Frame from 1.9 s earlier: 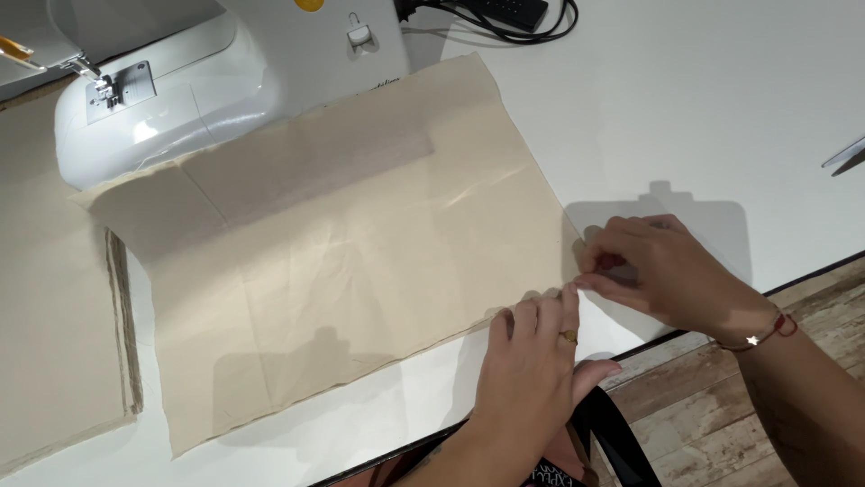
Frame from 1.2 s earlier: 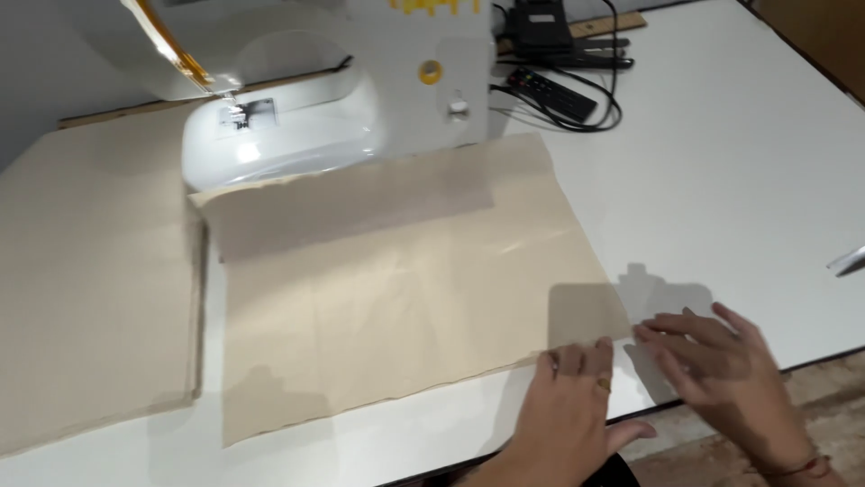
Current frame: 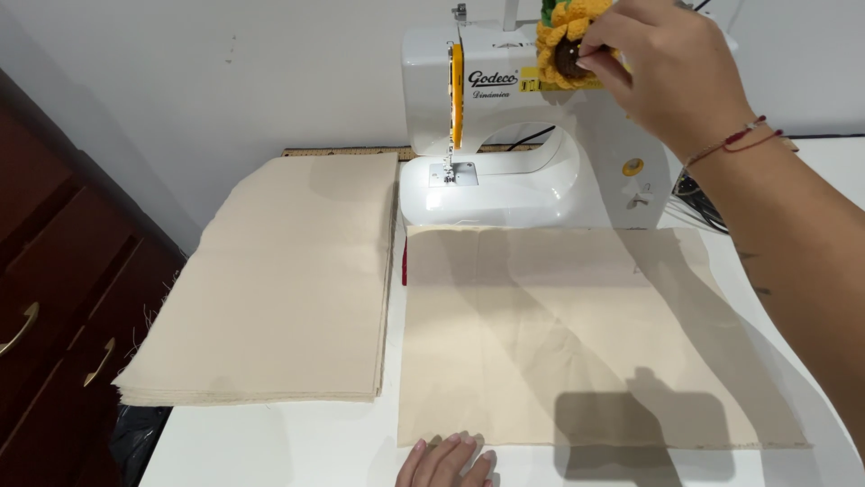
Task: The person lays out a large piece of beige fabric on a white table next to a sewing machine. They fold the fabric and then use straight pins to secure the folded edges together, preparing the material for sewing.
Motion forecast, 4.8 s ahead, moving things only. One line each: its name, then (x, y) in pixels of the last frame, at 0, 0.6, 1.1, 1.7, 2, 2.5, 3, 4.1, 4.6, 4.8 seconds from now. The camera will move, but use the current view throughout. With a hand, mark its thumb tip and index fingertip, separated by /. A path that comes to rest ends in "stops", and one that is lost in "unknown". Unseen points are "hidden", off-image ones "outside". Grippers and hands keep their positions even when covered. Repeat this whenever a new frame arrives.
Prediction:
left hand: (485, 470)/(490, 457) (486, 472)/(492, 460) (481, 485)/(489, 460) outside outside/(432, 481) (413, 477)/(404, 455) (398, 445)/(405, 461) (404, 436)/(398, 445) (399, 439)/(399, 430) (403, 463)/(413, 442)
right hand: (598, 49)/(594, 50) (607, 57)/(598, 51) (616, 125)/(660, 124) (565, 343)/(551, 337) (474, 478)/(459, 476) (459, 464)/(445, 456) (441, 457)/(447, 454) (436, 439)/(447, 449) stops

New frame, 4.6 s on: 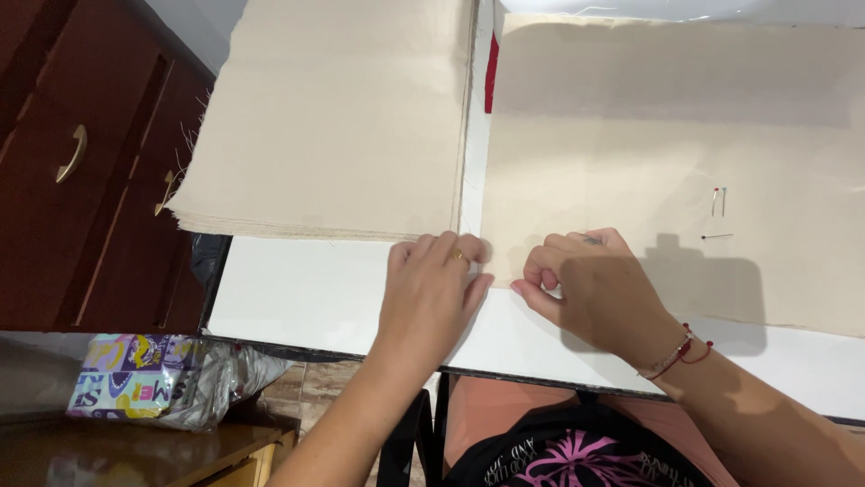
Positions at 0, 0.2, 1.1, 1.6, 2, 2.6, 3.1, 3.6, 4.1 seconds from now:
black-headed straight pin: (716, 235) (716, 235) (716, 235) (716, 235) (716, 235) (704, 236) (562, 250) (580, 272) (564, 283)
left hand: (484, 279)/(485, 269) (491, 303)/(504, 283) (563, 368)/(541, 283) (576, 386)/(565, 286) (578, 390)/(571, 285) (583, 385)/(572, 286) (582, 383)/(574, 288) (584, 377)/(574, 285) (581, 366)/(562, 277)
right hand: (526, 284)/(543, 293) (521, 284)/(542, 292) (561, 299)/(586, 298) (583, 295)/(622, 304) (593, 299)/(621, 303) (699, 234)/(703, 254) (585, 252)/(570, 253) (591, 277)/(589, 274) (584, 286)/(585, 290)

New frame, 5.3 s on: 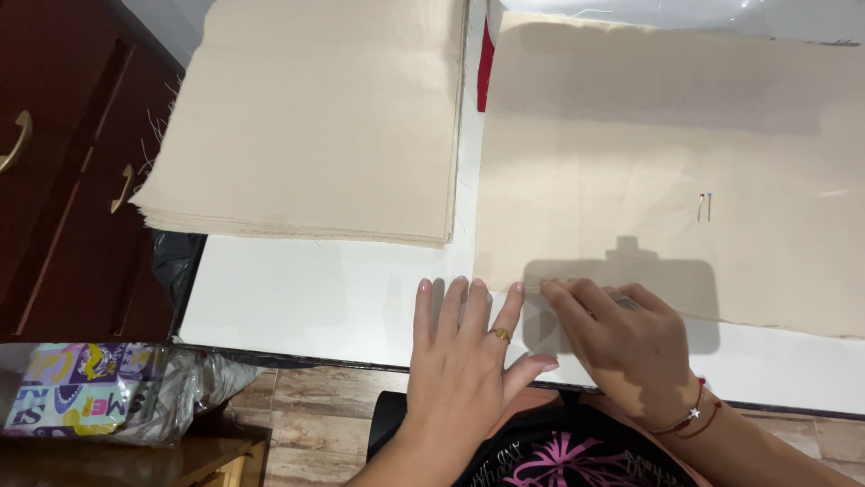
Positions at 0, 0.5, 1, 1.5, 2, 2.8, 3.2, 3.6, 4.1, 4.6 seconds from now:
large beige fabric piece: (703, 176) (699, 178) (704, 179) (720, 174) stops
left hand: (559, 361)/(519, 282) (572, 368)/(523, 294) (566, 367)/(528, 292) (533, 340)/(496, 289) (586, 362)/(559, 306) (658, 390)/(616, 294) (662, 389)/(621, 300) (688, 394)/(653, 297) (701, 394)/(671, 300) (736, 421)/(693, 298)
right hand: (569, 294)/(551, 284) (559, 288)/(553, 284) (554, 302)/(551, 287) (572, 314)/(560, 298) (595, 321)/(610, 300) (629, 312)/(648, 313) (643, 312)/(666, 315) (665, 311)/(685, 317) (691, 313)/(704, 319) (728, 315)/(734, 321)

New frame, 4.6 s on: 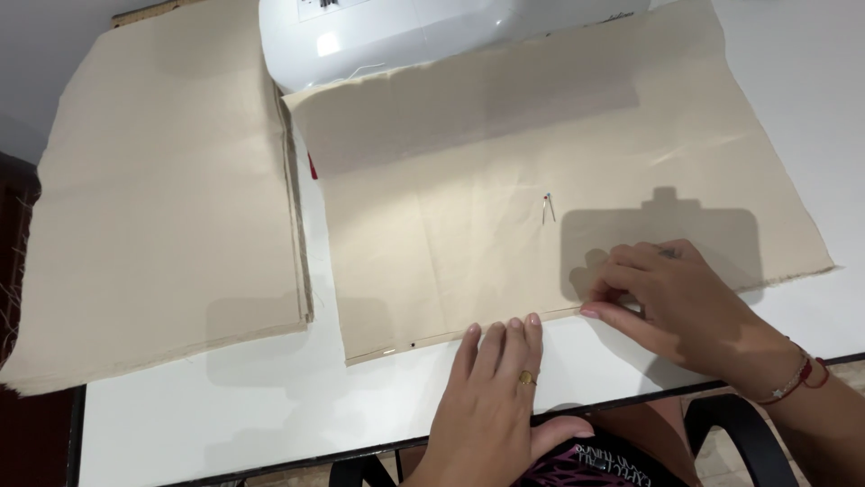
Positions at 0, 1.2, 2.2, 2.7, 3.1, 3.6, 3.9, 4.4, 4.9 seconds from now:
large beige fabric piece: (541, 181) (537, 181) (525, 187) (521, 191) (524, 187) (525, 189) (526, 187) (525, 190) (521, 192)
blue-headed straight pin: (551, 208) (551, 208) (566, 200) (594, 266) (590, 311) (595, 310) (594, 311) (594, 313) (574, 316)
left hand: (597, 429)/(532, 316) (644, 404)/(578, 306) (651, 397)/(595, 302) (647, 397)/(592, 306) (647, 393)/(593, 309) (613, 390)/(581, 324) (613, 389)/(582, 321) (611, 395)/(586, 339) (603, 396)/(573, 357)
right hand: (591, 311)/(600, 313) (612, 301)/(623, 301) (575, 195)/(586, 201) (620, 277)/(601, 262) (634, 312)/(617, 303) (637, 303)/(614, 305) (654, 303)/(612, 306) (626, 312)/(612, 309) (621, 312)/(591, 312)

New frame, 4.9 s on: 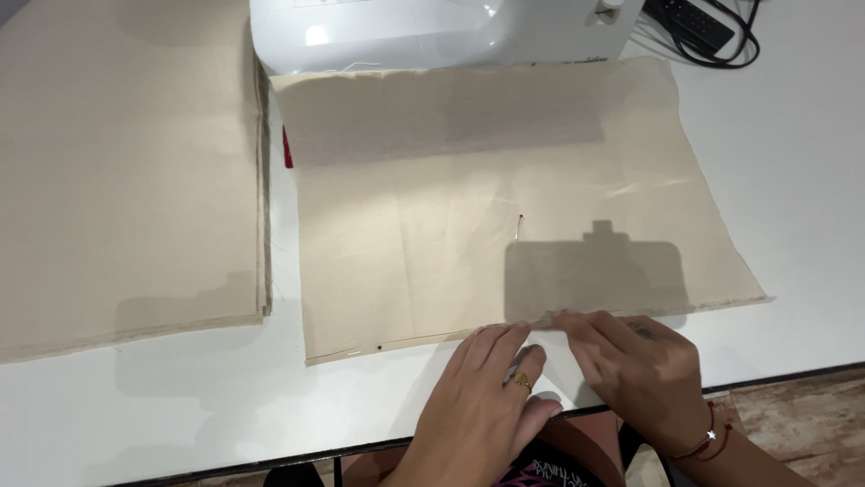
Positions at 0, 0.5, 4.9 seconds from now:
blue-headed straight pin: (539, 325) (543, 323) (509, 343)
left hand: (560, 402)/(535, 363) (568, 418)/(529, 398) (437, 362)/(402, 327)

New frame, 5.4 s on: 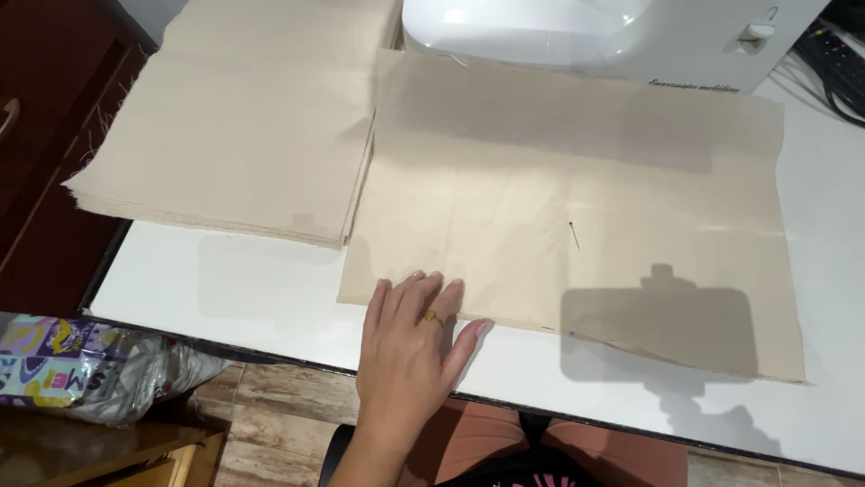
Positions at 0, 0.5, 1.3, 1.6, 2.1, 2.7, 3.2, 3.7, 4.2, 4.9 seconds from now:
left hand: (482, 323)/(459, 288) (509, 348)/(504, 309) (631, 415)/(600, 341) (642, 426)/(604, 338) (654, 437)/(619, 339) (680, 440)/(651, 343) (693, 439)/(674, 349) (712, 450)/(691, 353) (745, 459)/(712, 356) (785, 461)/(747, 354)

